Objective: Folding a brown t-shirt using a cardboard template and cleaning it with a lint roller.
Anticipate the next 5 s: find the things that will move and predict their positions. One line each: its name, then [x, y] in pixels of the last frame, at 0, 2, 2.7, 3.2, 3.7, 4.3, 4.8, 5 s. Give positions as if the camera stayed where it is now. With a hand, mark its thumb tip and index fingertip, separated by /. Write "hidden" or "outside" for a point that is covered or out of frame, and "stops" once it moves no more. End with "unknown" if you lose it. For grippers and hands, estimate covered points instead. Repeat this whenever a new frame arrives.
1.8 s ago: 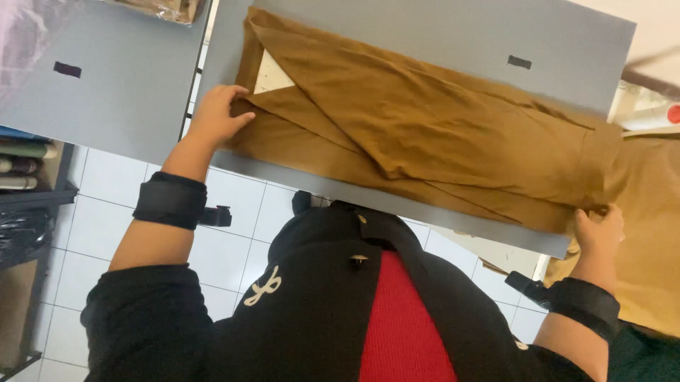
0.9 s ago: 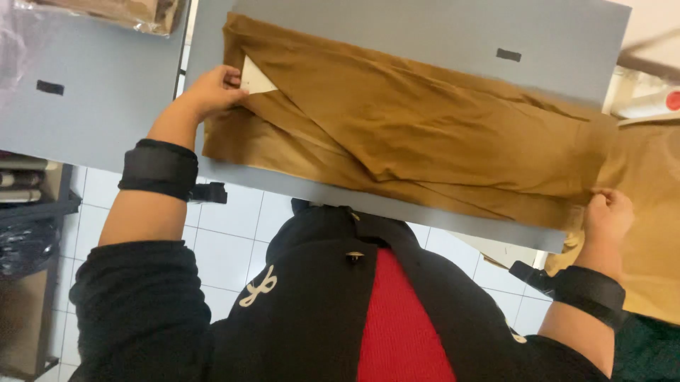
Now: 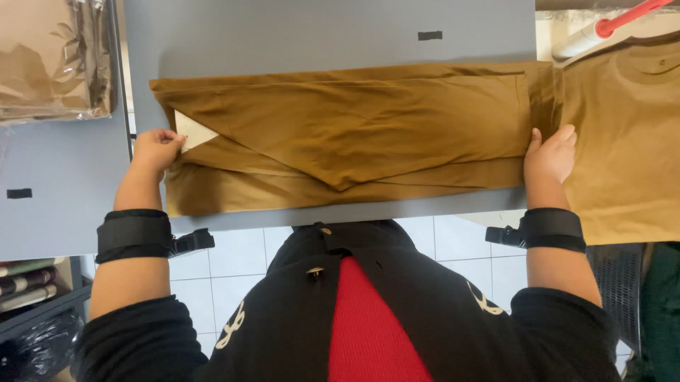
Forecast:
brown t-shirt: [361, 136] [456, 122] [466, 123] [465, 116] [448, 119] [449, 111] [446, 113] [445, 120]
white cardboard template: [193, 132] hidden [16, 171] stops
right hand: [533, 130]/[561, 131] [503, 166]/[528, 162] [503, 169]/[528, 162] [487, 158]/[513, 146] [418, 164]/[420, 152] [424, 158]/[426, 150] [472, 156]/[477, 136] [487, 161]/[490, 138]

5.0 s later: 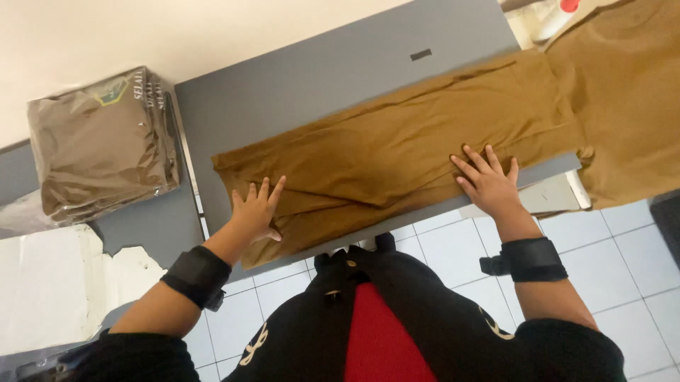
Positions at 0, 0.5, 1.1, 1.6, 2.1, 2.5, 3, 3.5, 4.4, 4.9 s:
brown t-shirt: [402, 154] [402, 153] [359, 131] [357, 136] [413, 143] [420, 118] [362, 108] [353, 118] [351, 122] [376, 137]
left hand: [280, 242]/[284, 179] [274, 138]/[301, 107] [333, 167]/[326, 130] [332, 168]/[326, 131] [397, 211]/[409, 164] [403, 211]/[412, 166] [370, 157]/[361, 152] [340, 149]/[328, 149] [382, 222]/[404, 182] [403, 236]/[427, 211]
right hand: [458, 181]/[455, 158] [445, 235]/[443, 209] [506, 190]/[480, 183] [479, 211]/[462, 205] [541, 230]/[553, 210] [549, 148]/[567, 115] [427, 85]/[440, 67] [461, 113]/[465, 113] [450, 197]/[422, 172] [475, 198]/[453, 187]

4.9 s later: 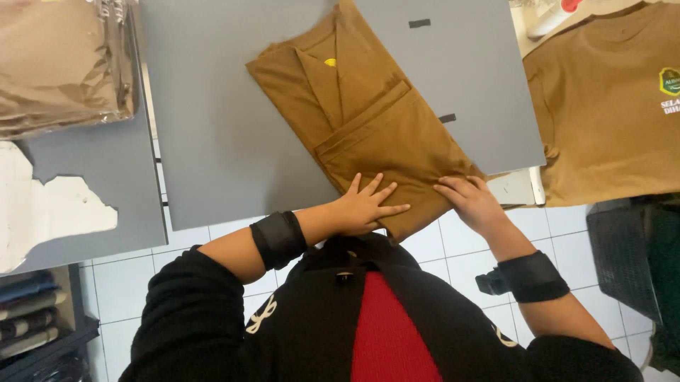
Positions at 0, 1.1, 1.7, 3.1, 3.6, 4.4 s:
brown t-shirt: [367, 125] [319, 126] [329, 125] [343, 116] [342, 114] [366, 98]
left hand: [380, 231]/[408, 209] [257, 111]/[269, 108] [275, 125]/[264, 103] [299, 157]/[293, 160] [295, 148]/[275, 129] [309, 163]/[306, 154]
right hand: [455, 201]/[436, 188] [367, 78]/[367, 76] [376, 100]/[386, 96] [392, 122]/[413, 107] [335, 158]/[324, 126] [404, 123]/[409, 118]

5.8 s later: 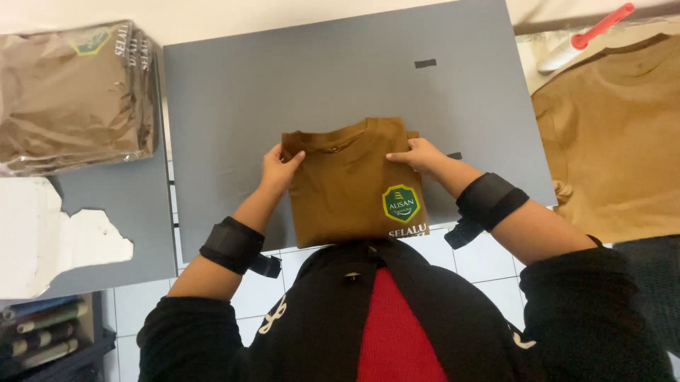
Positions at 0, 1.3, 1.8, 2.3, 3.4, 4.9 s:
brown t-shirt: [354, 183] [370, 167] [371, 160] [375, 161] [380, 163] [404, 159]
left hand: [303, 152]/[297, 144] [321, 215]/[311, 217] [345, 228]/[360, 184] [344, 216]/[348, 185] [342, 221]/[345, 179] [184, 251]/[172, 227]
right hand: [389, 155]/[393, 154] [426, 201]/[432, 185] [378, 222]/[365, 191] [393, 218]/[373, 193] [415, 193]/[402, 138] [408, 227]/[402, 210]

